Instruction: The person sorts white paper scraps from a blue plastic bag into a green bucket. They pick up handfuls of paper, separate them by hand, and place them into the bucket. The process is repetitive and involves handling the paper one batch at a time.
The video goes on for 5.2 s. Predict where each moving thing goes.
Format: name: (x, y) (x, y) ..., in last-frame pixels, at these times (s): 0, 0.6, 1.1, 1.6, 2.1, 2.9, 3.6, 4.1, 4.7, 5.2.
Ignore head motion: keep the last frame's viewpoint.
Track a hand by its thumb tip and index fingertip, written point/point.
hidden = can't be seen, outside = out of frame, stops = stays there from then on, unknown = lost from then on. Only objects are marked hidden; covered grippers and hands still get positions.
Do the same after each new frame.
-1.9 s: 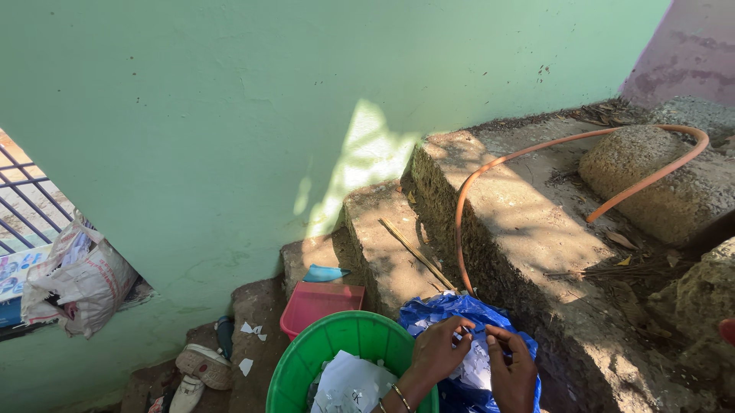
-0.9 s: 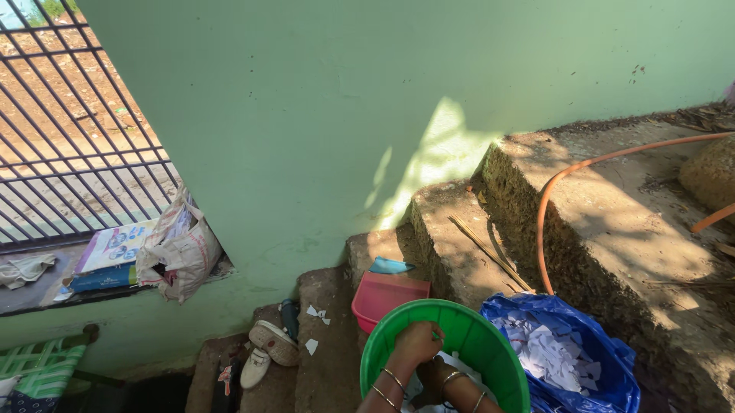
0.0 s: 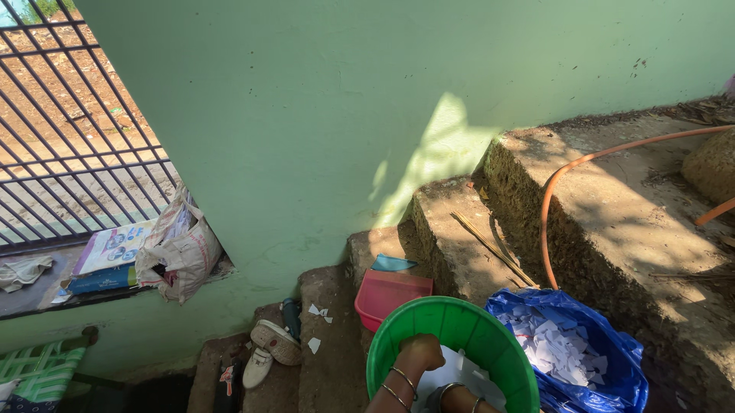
left hand: (433, 360)/(429, 359) (437, 358)/(432, 358) (452, 349)/(446, 350) (439, 383)/(444, 358) (433, 384)/(441, 360) (426, 378)/(439, 356) (426, 371)/(439, 356) (419, 357)/(440, 353) (426, 374)/(435, 359) (431, 340)/(438, 340)
right hand: outside/(443, 400) outside/(446, 402) (453, 399)/(448, 377) (451, 396)/(436, 350) (444, 395)/(441, 363) (446, 387)/(439, 353) (448, 389)/(444, 366) (449, 389)/(445, 374) (448, 391)/(443, 370) (445, 372)/(442, 356)

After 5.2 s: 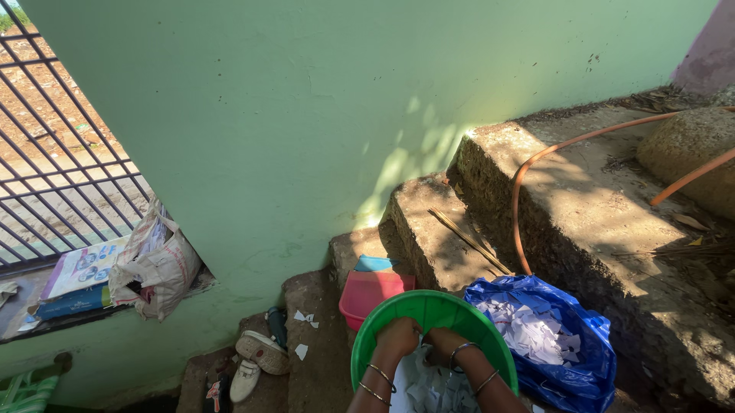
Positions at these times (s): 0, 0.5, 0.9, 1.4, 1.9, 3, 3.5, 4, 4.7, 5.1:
handful of white paper scraps: (423, 354) (426, 353) (443, 351) (565, 306) (569, 324) (583, 332) (583, 331) (580, 328) stops
left hand: (413, 334)/(420, 334) (432, 321)/(419, 343) (428, 329)/(426, 341) (518, 298)/(519, 291) (555, 296)/(550, 300) (550, 314)/(553, 298) (559, 318)/(543, 312) (550, 319)/(550, 306) (551, 304)/(552, 303) (562, 307)/(554, 309)
right hand: (428, 364)/(425, 349) (430, 357)/(422, 338) (439, 347)/(441, 344) (565, 301)/(564, 305) (576, 319)/(575, 321) (581, 326)/(583, 326) (580, 325)/(581, 324) (578, 321)/(579, 322) stops

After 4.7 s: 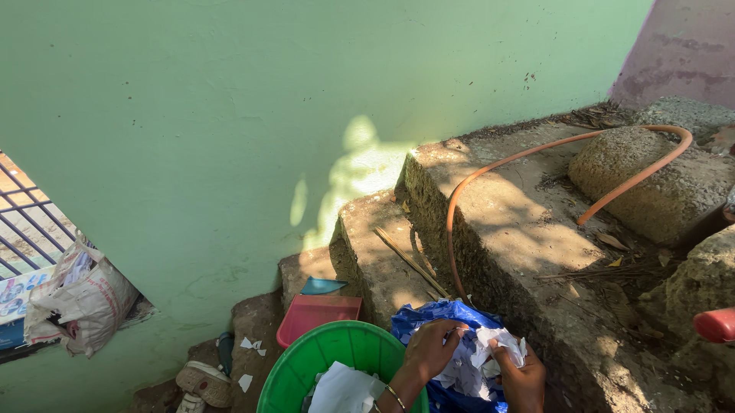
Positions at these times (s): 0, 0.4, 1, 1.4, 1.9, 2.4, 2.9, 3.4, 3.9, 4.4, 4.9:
left hand: (462, 331)/(465, 329) (470, 334)/(468, 334) (469, 350)/(466, 344) (471, 341)/(470, 331) (464, 336)/(459, 340) (458, 337)/(455, 335) (463, 349)/(468, 333) (468, 340)/(464, 340) (461, 338)/(455, 336) (461, 344)/(457, 334) (459, 337)/(461, 329)

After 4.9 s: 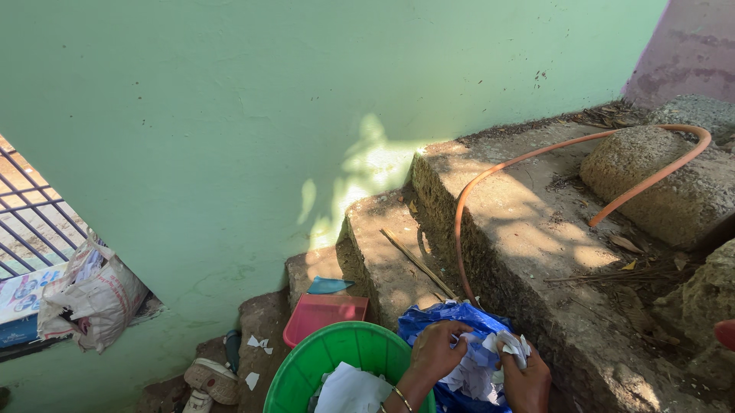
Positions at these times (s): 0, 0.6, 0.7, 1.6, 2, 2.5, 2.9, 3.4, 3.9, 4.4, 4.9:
handful of white paper scraps: (509, 348) (495, 348) (497, 347) (493, 348) (488, 348) (496, 347) (494, 347) (493, 348) (501, 348) (499, 348) (489, 349)
right hand: (499, 346)/(504, 338) (490, 348)/(490, 336) (490, 348)/(494, 341) (488, 351)/(488, 337) (492, 362)/(487, 347) (500, 353)/(501, 338) (494, 351)/(499, 343) (493, 353)/(492, 338) (501, 350)/(502, 341) (502, 355)/(505, 344) (493, 357)/(491, 347)

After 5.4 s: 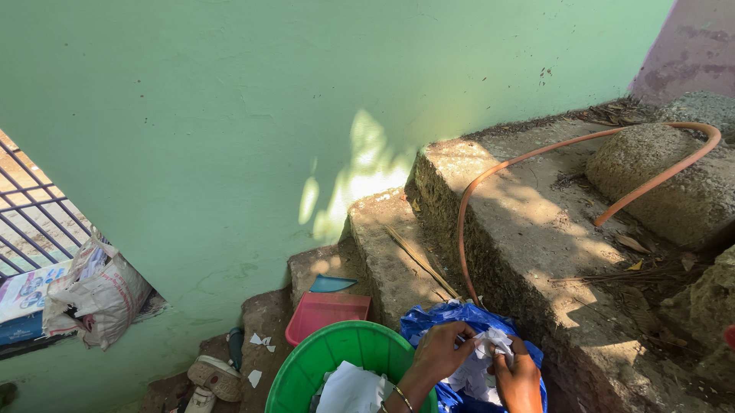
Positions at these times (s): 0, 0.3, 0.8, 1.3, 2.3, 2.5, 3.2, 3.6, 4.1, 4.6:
left hand: (477, 343)/(472, 341) (479, 342)/(478, 336) (472, 339)/(469, 337) (472, 335)/(468, 334) (477, 344)/(478, 335) (477, 344)/(474, 341) (476, 341)/(464, 343) (472, 331)/(465, 341) (476, 328)/(466, 345) (483, 350)/(476, 347)
right hand: (494, 351)/(500, 339) (494, 362)/(494, 347) (502, 349)/(506, 338) (509, 343)/(513, 334) (494, 358)/(492, 341) (496, 353)/(495, 338) (503, 349)/(506, 339) (502, 352)/(504, 338) (503, 346)/(504, 338) (503, 353)/(502, 340)

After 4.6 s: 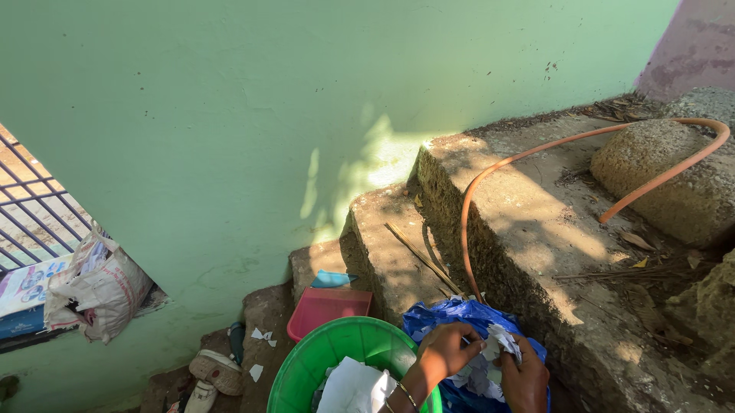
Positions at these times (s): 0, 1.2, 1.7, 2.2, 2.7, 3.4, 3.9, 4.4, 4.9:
left hand: (484, 347)/(477, 344) (473, 347)/(478, 326) (483, 334)/(476, 333) (477, 337)/(477, 333) (474, 339)/(481, 328) (481, 340)/(484, 325) (478, 338)/(480, 332) (470, 335)/(477, 329) (478, 355)/(484, 335)
right hand: (504, 350)/(504, 337) (499, 354)/(500, 338) (501, 353)/(507, 342) (505, 348)/(513, 340) (506, 351)/(514, 338) (498, 357)/(501, 342) (489, 353)/(495, 335) (505, 355)/(500, 338) (488, 352)/(498, 341)

